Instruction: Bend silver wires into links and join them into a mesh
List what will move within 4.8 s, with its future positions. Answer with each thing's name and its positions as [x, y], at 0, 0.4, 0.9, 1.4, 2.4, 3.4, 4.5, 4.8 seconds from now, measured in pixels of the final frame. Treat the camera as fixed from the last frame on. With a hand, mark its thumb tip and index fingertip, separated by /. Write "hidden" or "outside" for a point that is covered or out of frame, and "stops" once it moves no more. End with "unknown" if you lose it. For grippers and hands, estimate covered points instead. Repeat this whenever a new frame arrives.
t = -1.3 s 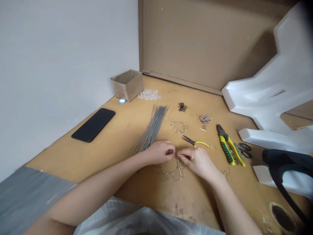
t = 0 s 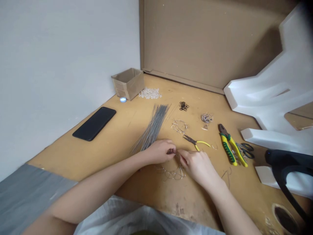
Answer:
left hand: [173, 154]/[174, 155] [173, 154]/[174, 154] [172, 154]/[175, 154] [175, 155]/[178, 146] [177, 159]/[173, 160] stops
right hand: [182, 155]/[181, 157] [182, 157]/[182, 159] [181, 154]/[181, 160] [183, 156]/[181, 160] [183, 161]/[182, 163] [181, 161]/[180, 162] stops

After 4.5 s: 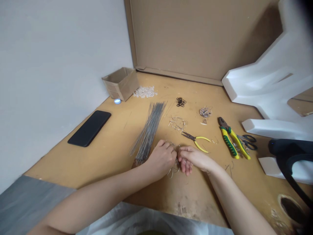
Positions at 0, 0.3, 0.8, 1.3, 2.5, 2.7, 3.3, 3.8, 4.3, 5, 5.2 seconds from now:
left hand: [175, 156]/[172, 158] [175, 156]/[172, 158] [175, 156]/[172, 158] [176, 156]/[172, 158] [174, 155]/[180, 150] [174, 154]/[176, 154] [172, 155]/[173, 155] [175, 159]/[174, 157] [174, 157]/[174, 157] [171, 153]/[171, 153] [170, 151]/[169, 152]

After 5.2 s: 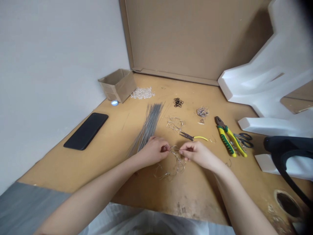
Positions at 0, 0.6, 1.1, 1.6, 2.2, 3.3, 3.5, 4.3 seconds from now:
silver wire link mesh: [171, 164] [172, 164] [173, 165] [173, 164] [170, 165] [164, 168] [165, 168] [171, 170]
left hand: [168, 151]/[168, 152] [168, 152]/[167, 154] [169, 153]/[168, 155] [172, 146]/[175, 144] [172, 148]/[175, 149] [171, 147]/[173, 150] [170, 147]/[173, 150] [169, 149]/[172, 151]
right hand: [180, 152]/[181, 157] [182, 155]/[179, 152] [179, 153]/[178, 151] [179, 153]/[179, 152] [180, 152]/[177, 152] [173, 160]/[174, 161] [174, 160]/[175, 161] [178, 157]/[174, 153]

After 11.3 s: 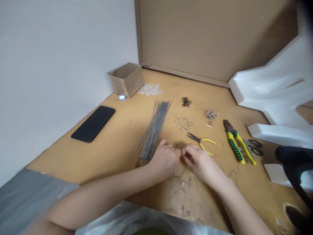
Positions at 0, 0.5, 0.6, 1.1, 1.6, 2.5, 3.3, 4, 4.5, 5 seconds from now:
right hand: [187, 155]/[183, 157] [188, 154]/[185, 157] [188, 154]/[186, 157] [189, 153]/[187, 155] [188, 153]/[186, 155] [188, 156]/[184, 154] [185, 155]/[184, 152] stops

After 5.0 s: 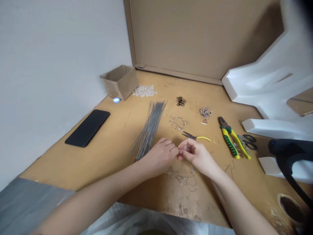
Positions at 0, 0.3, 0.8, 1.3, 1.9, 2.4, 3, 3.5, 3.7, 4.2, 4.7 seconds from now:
silver wire link mesh: [182, 174] [182, 173] [181, 171] [180, 172] [176, 163] [176, 161] [178, 162] [178, 161] stops
left hand: [175, 154]/[175, 156] [175, 154]/[175, 156] [177, 151]/[174, 153] [177, 152]/[174, 155] [167, 138]/[165, 142] [165, 149]/[171, 146] [166, 161]/[167, 161] [173, 169]/[169, 162] [174, 170]/[165, 165] [165, 150]/[167, 149] [165, 151]/[169, 154]
right hand: [179, 151]/[180, 150] [179, 151]/[180, 150] [180, 149]/[181, 149] [180, 150]/[180, 150] [181, 148]/[182, 150] [189, 147]/[187, 147] [196, 178]/[187, 173] [187, 172]/[185, 167] [182, 172]/[184, 165] [187, 166]/[188, 165] [192, 163]/[187, 162]

